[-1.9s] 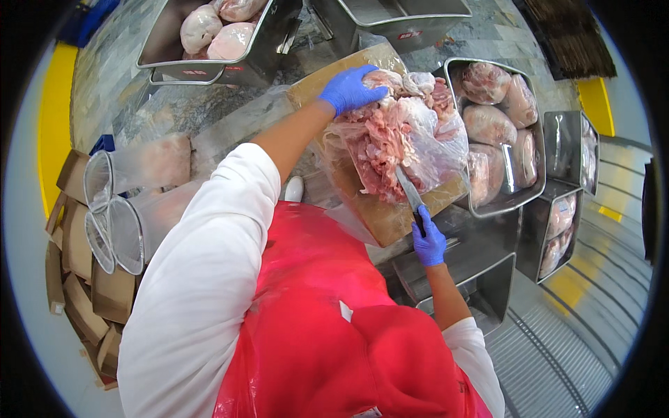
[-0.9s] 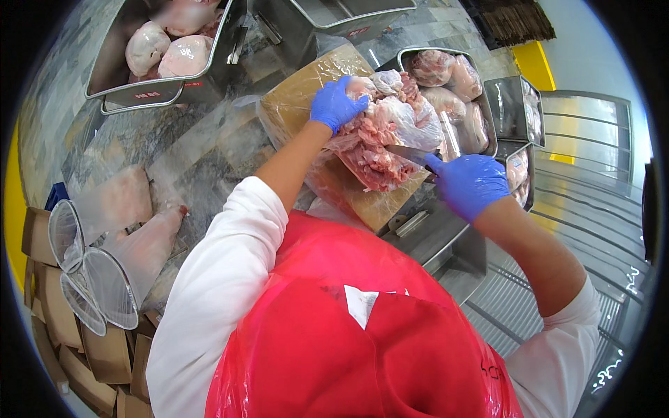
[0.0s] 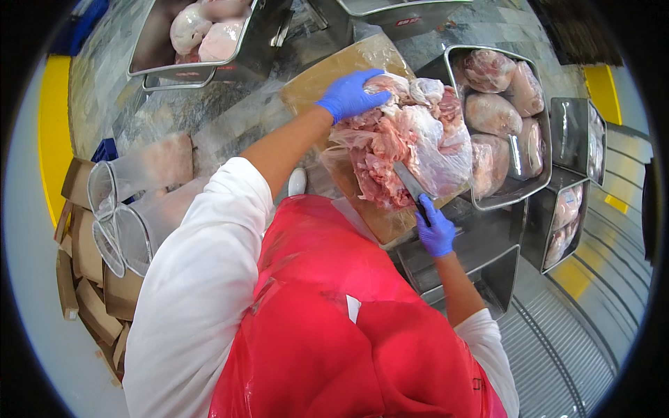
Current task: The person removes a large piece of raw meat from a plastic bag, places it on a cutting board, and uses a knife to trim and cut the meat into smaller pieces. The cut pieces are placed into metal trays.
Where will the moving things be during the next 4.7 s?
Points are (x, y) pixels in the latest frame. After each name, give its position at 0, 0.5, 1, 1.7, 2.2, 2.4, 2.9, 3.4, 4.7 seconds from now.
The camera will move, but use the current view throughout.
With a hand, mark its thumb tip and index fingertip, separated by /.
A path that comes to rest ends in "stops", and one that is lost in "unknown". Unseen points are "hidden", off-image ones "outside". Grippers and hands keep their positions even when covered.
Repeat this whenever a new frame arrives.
black-handled knife: (413, 189) (437, 211) (428, 211) (406, 200) (414, 211) (449, 221) (440, 169) (433, 194) (435, 233)
left hand: (389, 97)/(381, 74) (394, 94)/(385, 71) (394, 96)/(384, 74) (387, 92)/(378, 72) (389, 89)/(381, 69) (392, 89)/(383, 68) (390, 95)/(380, 77) (386, 90)/(380, 73) (393, 153)/(405, 117)
right hand: (415, 213)/(421, 195) (451, 257)/(458, 230) (441, 250)/(447, 220) (406, 221)/(417, 204) (415, 247)/(430, 224) (452, 271)/(465, 243) (457, 205)/(453, 177) (432, 209)/(438, 187) (427, 273)/(444, 254)

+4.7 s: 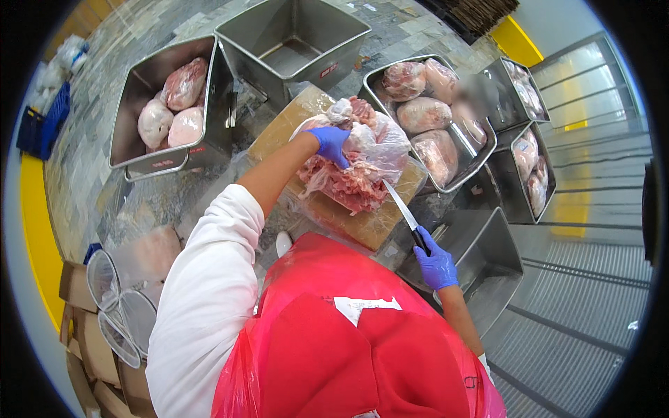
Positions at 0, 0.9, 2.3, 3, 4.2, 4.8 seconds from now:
black-handled knife: (407, 214) (405, 177) (389, 190) (396, 205) (384, 215) (384, 215)
left hand: (345, 169)/(345, 140) (329, 165)/(334, 147) (317, 119)/(312, 118) (352, 171)/(340, 134) (319, 144)/(326, 131) (324, 158)/(322, 133)
right hand: (417, 250)/(423, 228) (432, 201)/(422, 182) (405, 214)/(401, 193) (395, 232)/(405, 214) (340, 153)/(348, 147) (338, 152)/(342, 148)

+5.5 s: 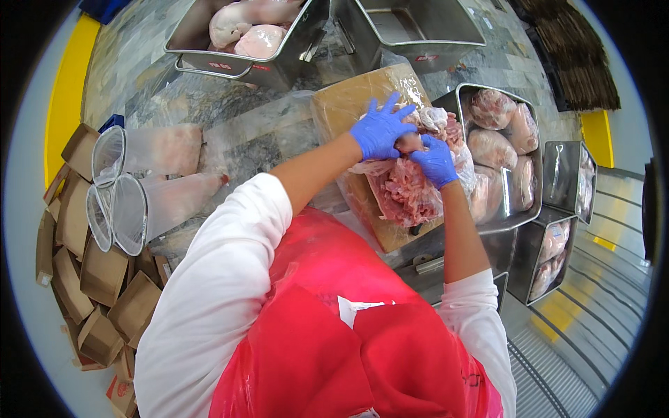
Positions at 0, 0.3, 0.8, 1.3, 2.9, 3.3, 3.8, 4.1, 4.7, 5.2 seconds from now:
left hand: (398, 153)/(413, 129) (408, 142)/(413, 130) (410, 131)/(416, 117) (413, 135)/(416, 120) (394, 171)/(401, 165) (406, 166)/(421, 159) (406, 169)/(418, 158) (404, 178)/(417, 164) (409, 174)/(406, 177) (403, 158)/(403, 167)
right hand: (412, 152)/(414, 146) (405, 143)/(411, 144) (408, 154)/(416, 155) (410, 146)/(414, 143) (440, 182)/(442, 173) (427, 176)/(424, 167) (403, 178)/(430, 165) (416, 178)/(440, 168) (416, 183)/(438, 162) (413, 180)/(422, 161)

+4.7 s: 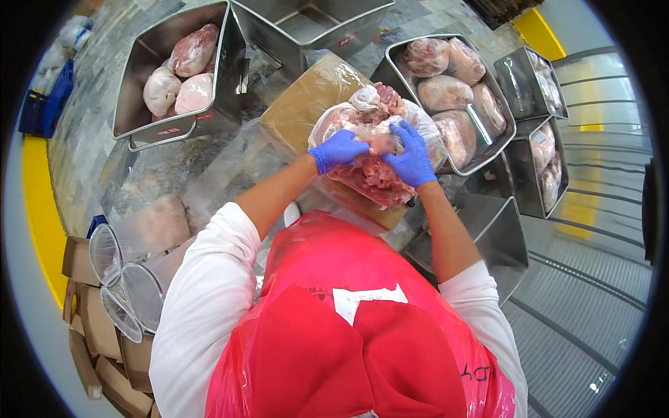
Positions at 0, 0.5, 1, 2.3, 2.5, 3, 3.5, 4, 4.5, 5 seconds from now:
left hand: (369, 148)/(370, 152) (359, 137)/(362, 145) (361, 145)/(364, 149) (362, 179)/(366, 159) (359, 169)/(364, 162) (320, 107)/(320, 111) (325, 132)/(332, 120) (360, 145)/(364, 140) (351, 152)/(355, 146) (366, 129)/(370, 124)
right hand: (381, 153)/(392, 125) (377, 152)/(377, 131) (388, 144)/(385, 136) (381, 174)/(382, 165) (380, 174)/(382, 164) (385, 176)/(382, 171) (380, 170)/(384, 163) (381, 159)/(385, 136) (399, 154)/(405, 150) (402, 158)/(408, 152)

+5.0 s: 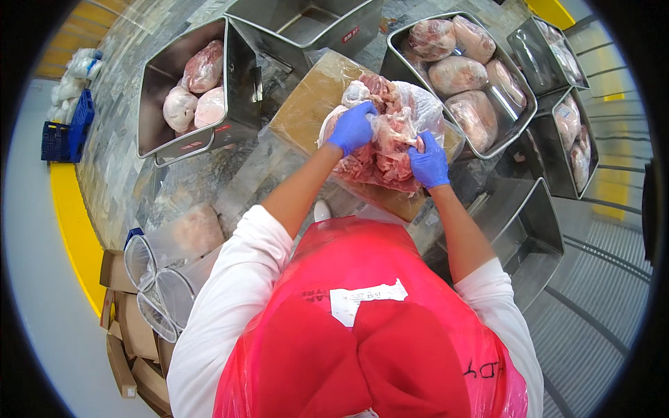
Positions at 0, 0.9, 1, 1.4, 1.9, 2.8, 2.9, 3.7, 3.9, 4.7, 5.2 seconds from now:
torn scrap of clear plastic: hidden hidden hidden hidden (367, 122) (296, 120) (290, 130) (323, 153) (311, 155) (267, 163) (250, 121)
left hand: (371, 121)/(374, 116) (371, 134)/(366, 131) (370, 132)/(366, 129) (368, 136)/(365, 133) (366, 130)/(369, 129) (301, 133)/(308, 128) (292, 142)/(298, 138) (327, 164)/(327, 153) (362, 178)/(366, 165) (274, 173)/(277, 166) (261, 122)/(263, 121)
right hand: (412, 146)/(417, 139) (411, 144)/(416, 139) (411, 144)/(415, 139) (413, 143)/(416, 138) (416, 132)/(419, 129) (416, 136)/(419, 129) (415, 139)/(418, 131) (376, 133)/(377, 133) (376, 132)/(377, 133) (372, 127)/(376, 127) (375, 128)/(381, 129)

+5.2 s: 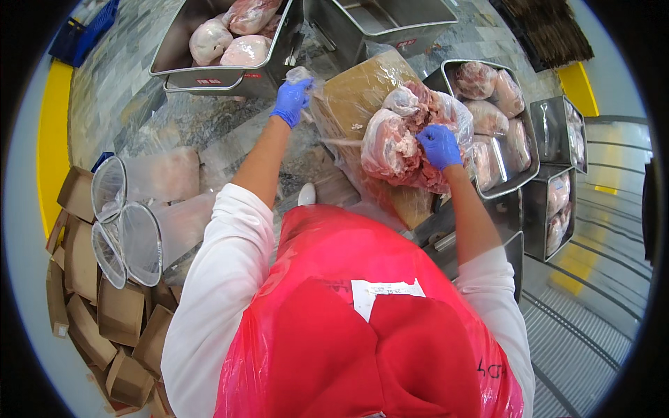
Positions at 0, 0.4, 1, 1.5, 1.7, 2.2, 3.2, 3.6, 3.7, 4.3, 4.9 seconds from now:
black-handled knife: (436, 203) (436, 203) (436, 203) (433, 199) (433, 198) (428, 196) (414, 189) (414, 186) (417, 186) (436, 165) (411, 184)
torn scrap of clear plastic: (300, 77) (339, 114) (378, 92) (264, 102) (193, 162) (153, 235) hidden hidden hidden hidden hidden
left hand: (315, 83)/(315, 83) (346, 120)/(345, 122) (383, 102)/(382, 98) (274, 111)/(269, 108) (196, 152)/(189, 151) (139, 228)/(139, 237) (413, 120)/(429, 87) (409, 118)/(419, 96) stops
right hand: (418, 136)/(421, 139) (425, 135)/(426, 136) (465, 170)/(462, 168) (427, 197)/(435, 193) (429, 196)/(436, 195) (446, 206)/(449, 212) (407, 234)/(421, 229) (405, 222)/(418, 213) (408, 222)/(420, 212) (440, 196)/(445, 186) (397, 209)/(414, 196)

